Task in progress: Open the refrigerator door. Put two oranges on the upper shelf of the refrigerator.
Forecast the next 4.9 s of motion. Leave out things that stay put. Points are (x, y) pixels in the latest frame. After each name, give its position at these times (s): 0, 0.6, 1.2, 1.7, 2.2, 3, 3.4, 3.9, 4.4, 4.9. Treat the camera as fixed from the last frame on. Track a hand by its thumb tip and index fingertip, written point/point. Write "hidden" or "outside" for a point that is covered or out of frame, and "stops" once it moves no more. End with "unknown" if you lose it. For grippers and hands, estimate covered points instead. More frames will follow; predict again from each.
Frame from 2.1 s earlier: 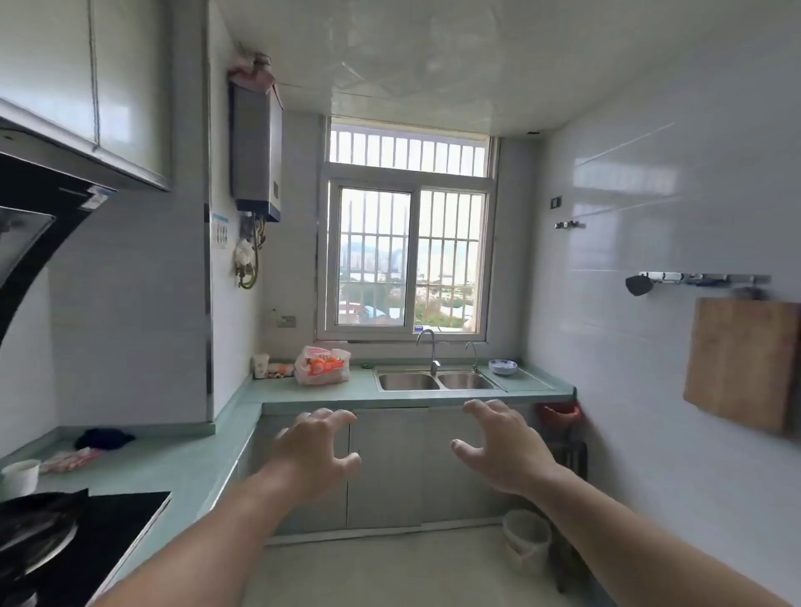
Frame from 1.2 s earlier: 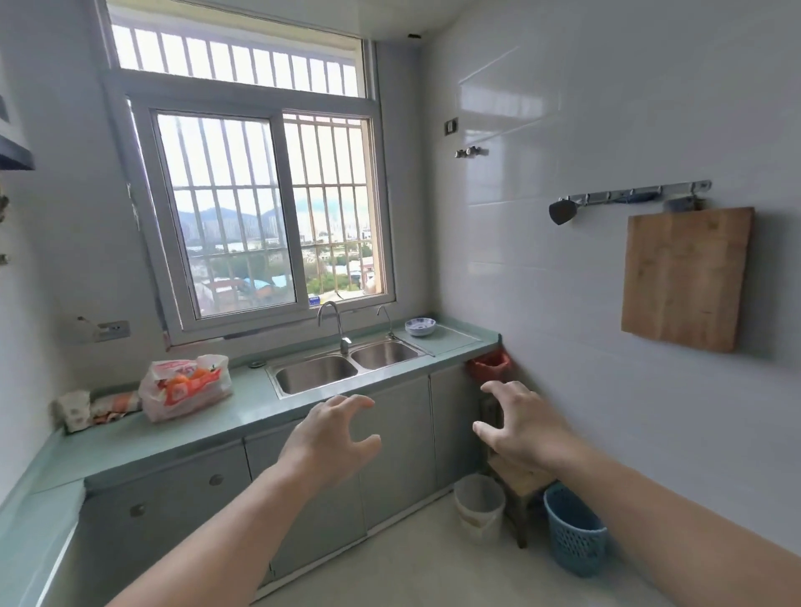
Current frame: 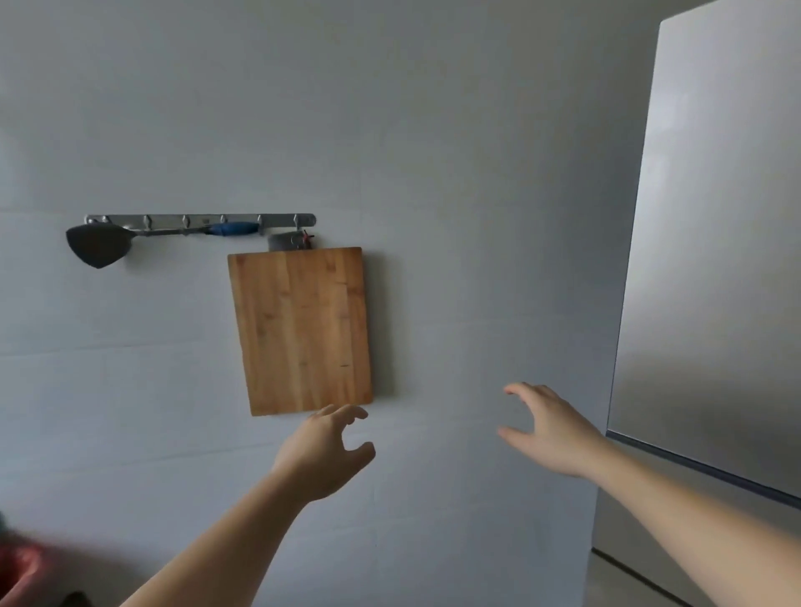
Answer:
upper refrigerator door: (713, 250) (713, 250) (718, 246) (755, 250) (718, 266) outside hidden hidden hidden hidden
left hand: (374, 438)/(369, 408) (503, 367)/(503, 351) (608, 377)/(618, 363) (618, 377)/(624, 373) (601, 379)/(604, 378) (770, 528)/outside outside outside unknown
right hand: (499, 425)/(503, 389) (565, 359)/(567, 335) (600, 326)/(609, 320) (628, 341)/(640, 330) (608, 342)/(626, 343) outside unknown

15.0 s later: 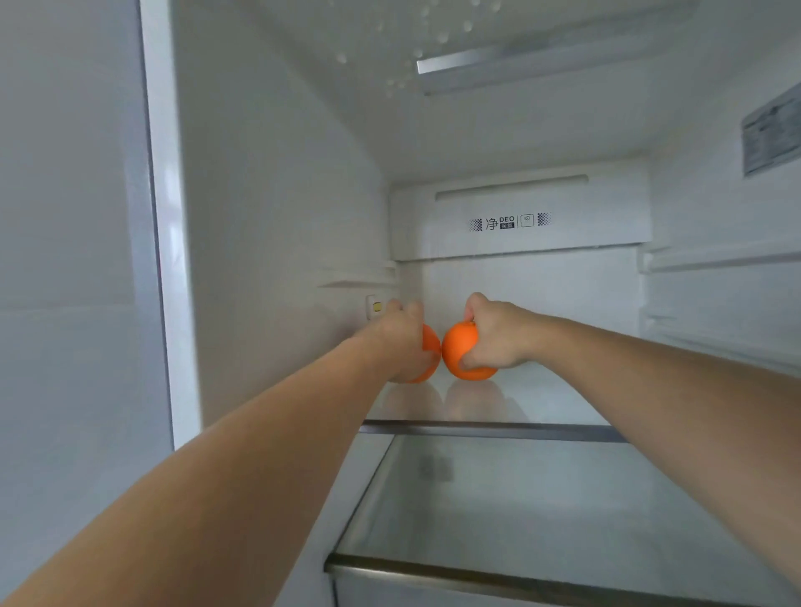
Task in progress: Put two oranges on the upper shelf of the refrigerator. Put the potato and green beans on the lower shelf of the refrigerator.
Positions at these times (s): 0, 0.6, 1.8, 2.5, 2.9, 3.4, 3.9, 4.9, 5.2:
left hand: (433, 346)/(413, 317) (435, 346)/(442, 299) unknown
right hand: (463, 364)/(472, 321) (482, 357)/(480, 321) unknown

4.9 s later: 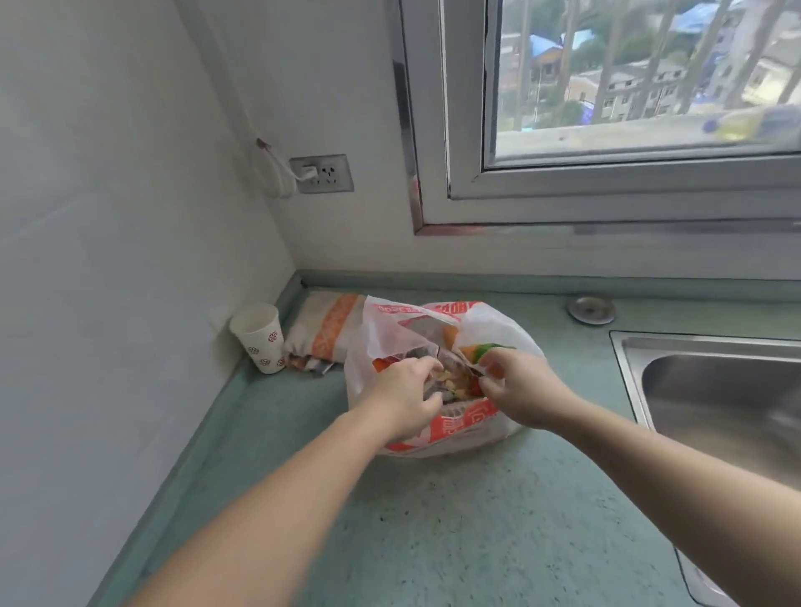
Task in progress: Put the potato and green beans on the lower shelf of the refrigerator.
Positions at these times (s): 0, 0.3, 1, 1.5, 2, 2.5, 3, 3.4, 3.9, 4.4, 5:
yellow potato: (452, 337) (452, 337) (452, 337) (451, 334) (449, 330) (448, 327) (392, 293) (375, 240) (499, 205) outside hidden
green bean pod: hidden hidden hidden hidden (454, 399) (448, 358) (433, 330) (488, 256) (633, 235) hidden hidden
left hand: (441, 389)/(442, 363) (438, 364)/(460, 343) (442, 388)/(455, 346) (451, 345)/(449, 335) (462, 352)/(458, 342) (442, 338)/(443, 335) (392, 313)/(399, 269) (379, 272)/(373, 214) (506, 255)/(516, 163) outside unknown
right hand: (485, 375)/(482, 378) (473, 379)/(456, 381) (487, 398)/(487, 401) (487, 403)/(488, 404) (478, 398)/(478, 393) (472, 347)/(469, 353) (473, 330)/(474, 336) (490, 284)/(485, 280) (633, 236)/(617, 259) unknown

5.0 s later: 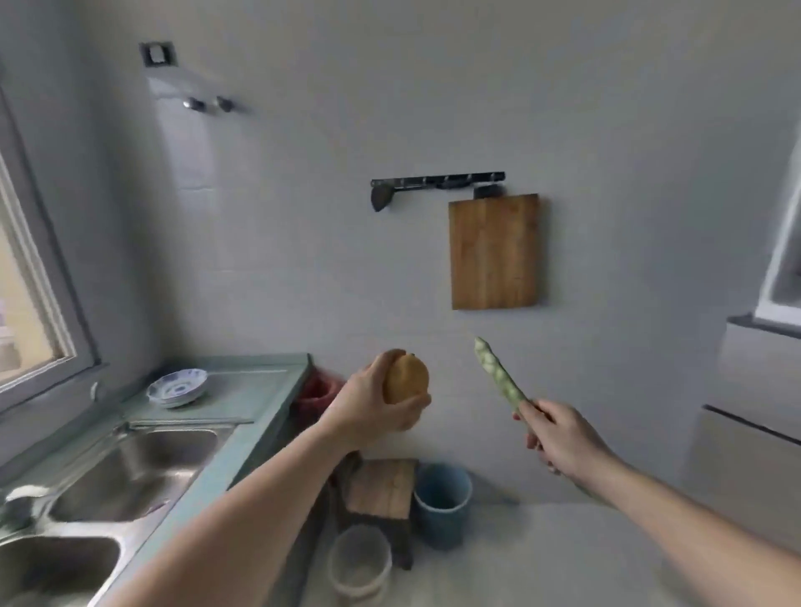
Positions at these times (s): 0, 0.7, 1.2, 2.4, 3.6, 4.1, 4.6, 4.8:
yellow potato: (405, 382) (725, 300) outside outside outside outside outside outside
green bean pod: (511, 390) outside outside outside outside outside hidden hidden
left hand: (433, 396)/(411, 351) (744, 310)/(733, 278) outside outside outside outside outside outside
right hand: (521, 401)/(517, 426) outside outside outside outside outside outside outside

